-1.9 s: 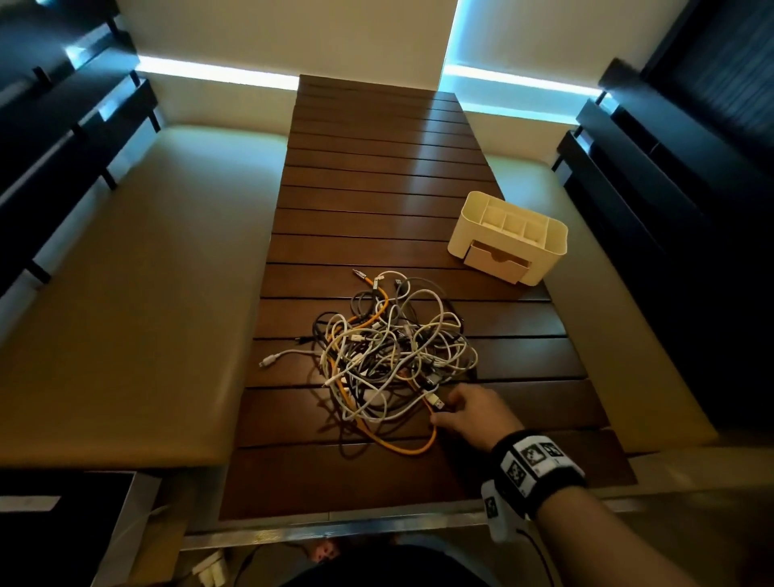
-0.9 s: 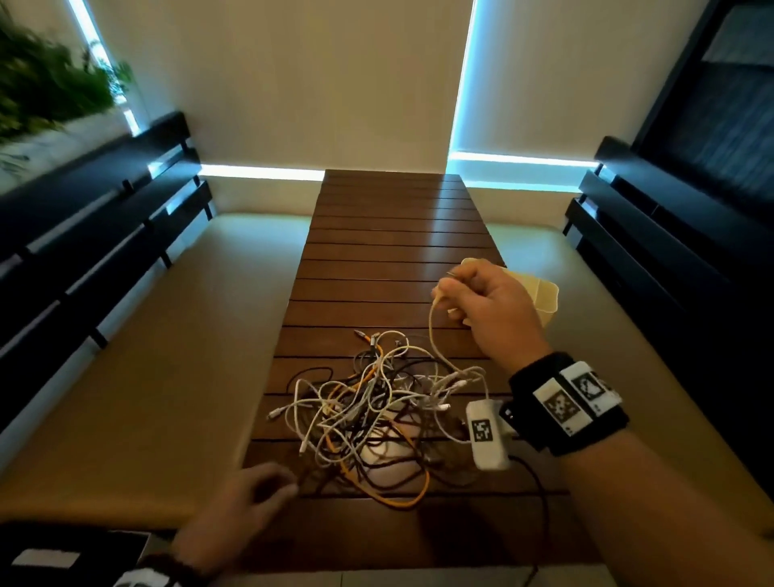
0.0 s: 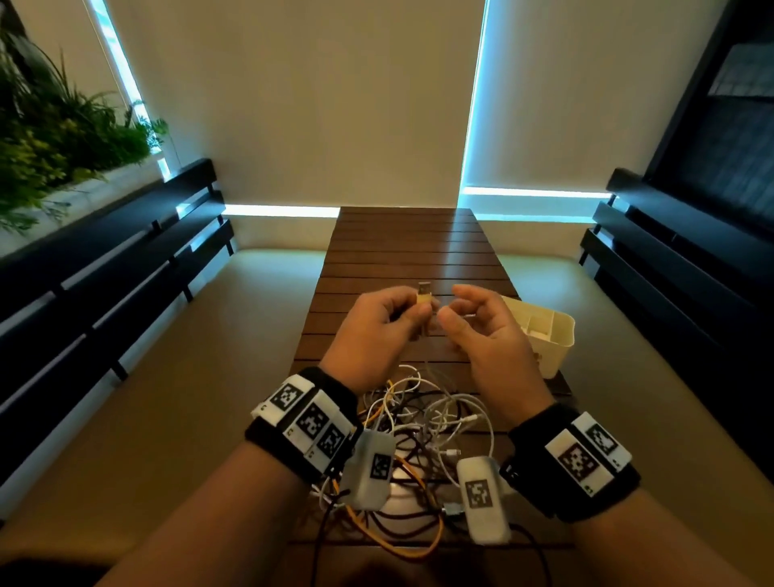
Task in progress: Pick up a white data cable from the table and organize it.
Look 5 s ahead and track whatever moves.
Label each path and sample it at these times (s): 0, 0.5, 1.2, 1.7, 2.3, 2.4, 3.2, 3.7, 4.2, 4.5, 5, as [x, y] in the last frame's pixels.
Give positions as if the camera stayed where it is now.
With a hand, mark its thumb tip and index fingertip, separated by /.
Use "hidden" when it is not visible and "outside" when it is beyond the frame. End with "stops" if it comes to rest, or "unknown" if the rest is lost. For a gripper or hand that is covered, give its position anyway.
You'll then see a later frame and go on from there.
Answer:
white data cable: [427, 333] [393, 345] [421, 329] [392, 374] [402, 323] [399, 327] [404, 337] [397, 317] [386, 357] [398, 354] [378, 341]
left hand: [430, 308]/[443, 314] [356, 278]/[375, 279] [410, 326]/[409, 344] [367, 338]/[369, 341] [371, 288]/[379, 309] [360, 293]/[368, 314] [403, 340]/[403, 355] [355, 345]/[358, 366] [372, 302]/[377, 286] [397, 320]/[399, 342] [355, 299]/[365, 324]
right hand: [442, 312]/[447, 291] [418, 378]/[414, 392] [432, 337]/[427, 346] [419, 380]/[429, 396] [423, 351]/[423, 372] [433, 350]/[429, 367] [413, 327]/[409, 334] [453, 313]/[444, 332] [410, 337]/[410, 340] [411, 322]/[410, 327] [422, 322]/[416, 339]

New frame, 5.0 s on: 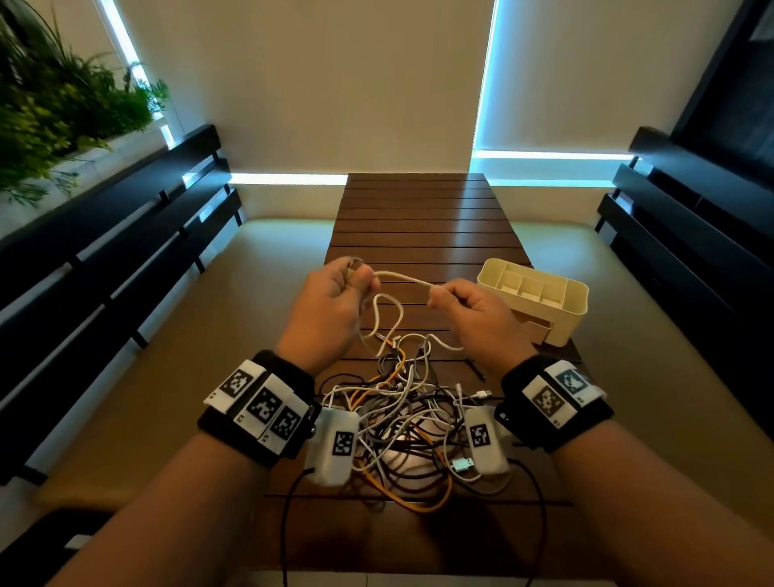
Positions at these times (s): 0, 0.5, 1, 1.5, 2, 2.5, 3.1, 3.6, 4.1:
white data cable: [389, 309] [414, 334] [402, 333] [395, 341] [378, 309] [342, 324] [341, 341] [367, 323] [402, 347]
left hand: [366, 267]/[376, 292] [409, 294]/[407, 315] [382, 251]/[398, 273] [393, 280]/[401, 264] [380, 204]/[388, 229] [339, 218]/[351, 245] [328, 219]/[344, 247] [319, 249]/[328, 258] [395, 272]/[403, 297]
right hand: [433, 290]/[428, 306] [402, 292]/[406, 295] [438, 274]/[435, 284] [411, 292]/[416, 293] [395, 300]/[389, 321] [385, 297]/[384, 309] [380, 302]/[382, 323] [415, 264]/[408, 265] [424, 298]/[417, 304]

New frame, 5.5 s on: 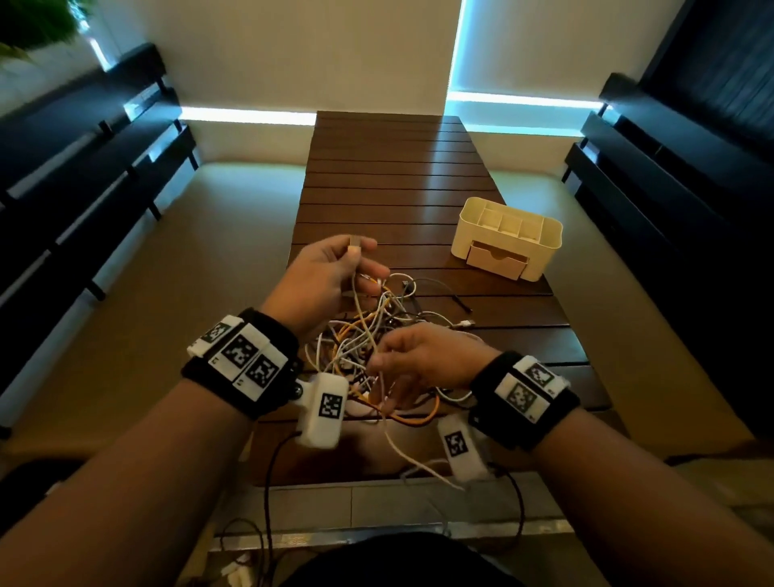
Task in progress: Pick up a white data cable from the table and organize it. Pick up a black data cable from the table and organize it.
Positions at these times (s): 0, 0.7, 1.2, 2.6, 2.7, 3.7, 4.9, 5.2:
white data cable: [369, 339] [357, 330] [355, 327] [382, 311] [381, 307] [380, 281] [338, 314] [351, 412]
thick black data cable: [375, 387] [375, 387] [417, 378] [446, 275] [447, 274] [405, 241] [396, 246] [419, 260]
left hand: [355, 247]/[375, 248] [364, 271]/[384, 275] [363, 261]/[383, 263] [390, 206]/[408, 214] [389, 203]/[411, 212] [363, 163]/[390, 178] [366, 206]/[359, 218] [422, 234]/[406, 256]
right hand: [371, 359]/[370, 371] [437, 394]/[439, 385] [445, 364]/[460, 373] [418, 219]/[425, 212] [412, 227]/[418, 221] [400, 261]/[403, 275] [442, 233]/[443, 245] [425, 204]/[422, 206]

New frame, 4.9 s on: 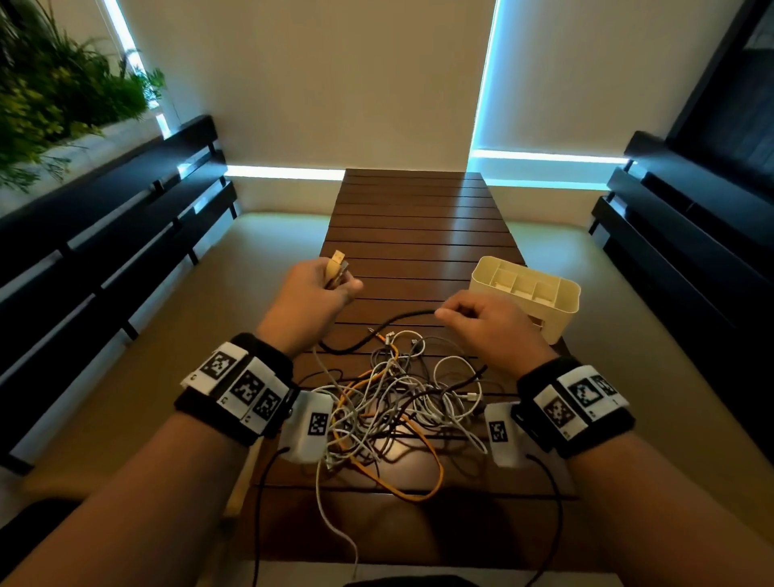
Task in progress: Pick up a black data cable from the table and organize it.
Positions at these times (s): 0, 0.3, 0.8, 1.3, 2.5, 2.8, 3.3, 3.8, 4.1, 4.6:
white data cable: [327, 387] [328, 499] [317, 481] [316, 489] [305, 477] [334, 458] [280, 477] [293, 357] [289, 481] [294, 486]
thick black data cable: [381, 327] [400, 346] [390, 288] [413, 333] [355, 360] [388, 308] [400, 296] [345, 326] [387, 271] [380, 357]
left hand: [360, 280]/[353, 292] [414, 310]/[398, 332] [362, 278]/[354, 292] [407, 304]/[408, 306] [408, 273]/[394, 291] [382, 210]/[379, 237] [383, 274]/[382, 274] [321, 201]/[333, 235] [344, 291]/[337, 317] [412, 292]/[409, 298]
right hand: [437, 307]/[438, 319] [417, 281]/[415, 283] [440, 311]/[438, 315] [408, 299]/[399, 293] [417, 270]/[409, 269] [432, 289]/[417, 309] [417, 301]/[413, 305] [432, 295]/[420, 315] [456, 253]/[437, 270] [419, 279]/[412, 289]

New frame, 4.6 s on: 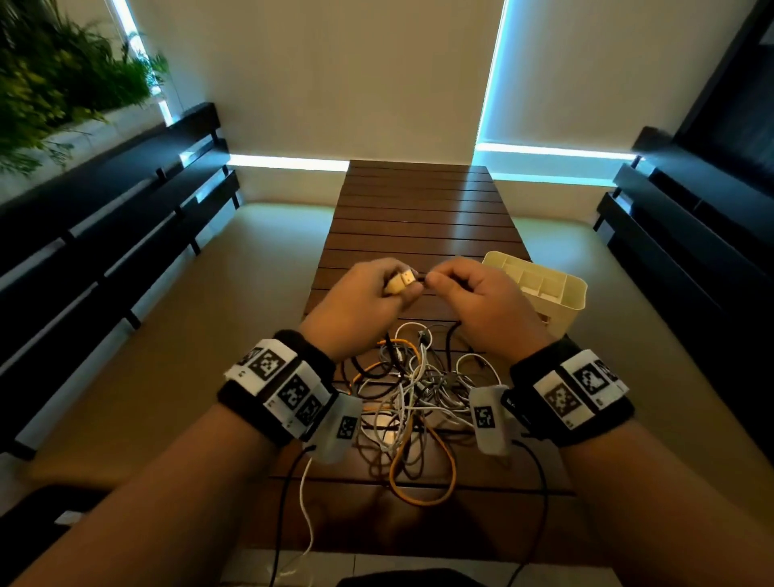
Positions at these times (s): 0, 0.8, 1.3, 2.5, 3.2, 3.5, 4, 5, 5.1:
white data cable: [304, 478] [355, 487] [359, 368] [330, 452] [326, 443] [324, 440] [337, 432] [334, 398] [336, 398]
thick black data cable: [389, 351] [382, 388] [383, 375] [331, 392] [325, 393] [326, 392] [344, 388] [347, 371] [349, 369]
thin black data cable: hidden hidden hidden hidden hidden hidden [408, 367] [418, 341] [423, 346]
left hand: [423, 286]/[420, 292] [411, 289]/[407, 301] [366, 254]/[394, 267] [321, 292]/[342, 309] [321, 292]/[341, 312] [316, 290]/[338, 310] [334, 286]/[354, 305] [334, 275]/[354, 293] [330, 267]/[355, 289]
right hand: [430, 273]/[424, 283] [442, 381]/[443, 396] [406, 361]/[410, 368] [426, 372]/[425, 385] [393, 395]/[399, 390] [422, 380]/[418, 371] [411, 352]/[400, 356] [419, 338]/[423, 343] [428, 343]/[428, 346]

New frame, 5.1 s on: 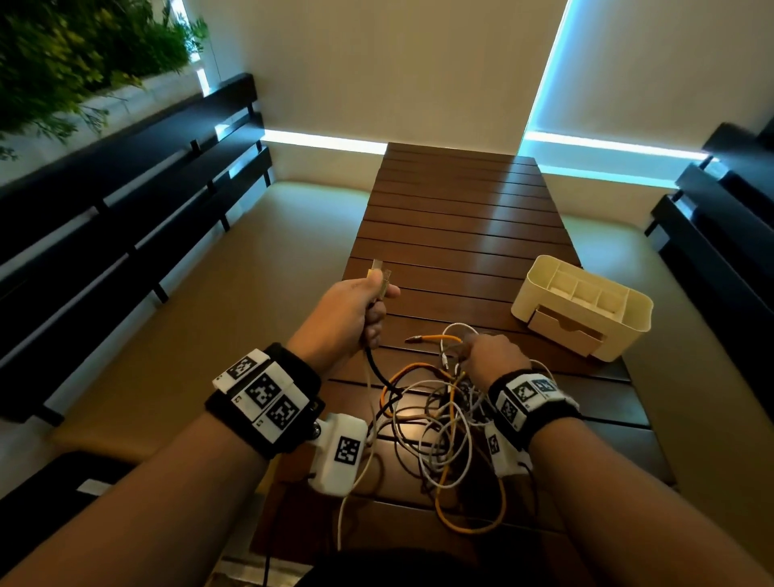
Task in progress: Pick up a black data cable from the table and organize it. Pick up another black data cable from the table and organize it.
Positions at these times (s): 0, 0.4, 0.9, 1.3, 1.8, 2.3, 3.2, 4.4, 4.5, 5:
white data cable: [371, 418] [388, 405] [409, 415] [442, 412] [450, 415] [424, 390] [408, 404] [380, 381] [369, 485] [362, 538]
thick black data cable: [387, 385] [409, 381] [436, 380] [466, 379] [474, 379] [438, 349] [435, 388] [410, 407] [366, 393] [406, 418]
thin black data cable: [462, 357] [486, 340] [481, 336] [469, 338] [467, 339] [451, 353] [491, 306] [472, 248] [474, 259] [454, 343]
left hand: [375, 267]/[399, 294] [395, 274]/[417, 294] [432, 280]/[451, 289] [466, 273]/[487, 284] [454, 259]/[476, 283] [387, 215]/[434, 250] [475, 298]/[465, 307] [429, 235]/[431, 265] [424, 286]/[424, 307] [467, 302]/[471, 319]
right hand: [469, 354]/[467, 357] [476, 304]/[471, 319] [494, 307]/[483, 291] [475, 303]/[477, 296] [466, 316]/[469, 310] [466, 354]/[462, 365] [495, 321]/[495, 321] [490, 304]/[478, 317] [520, 278]/[510, 286] [474, 301]/[467, 300]

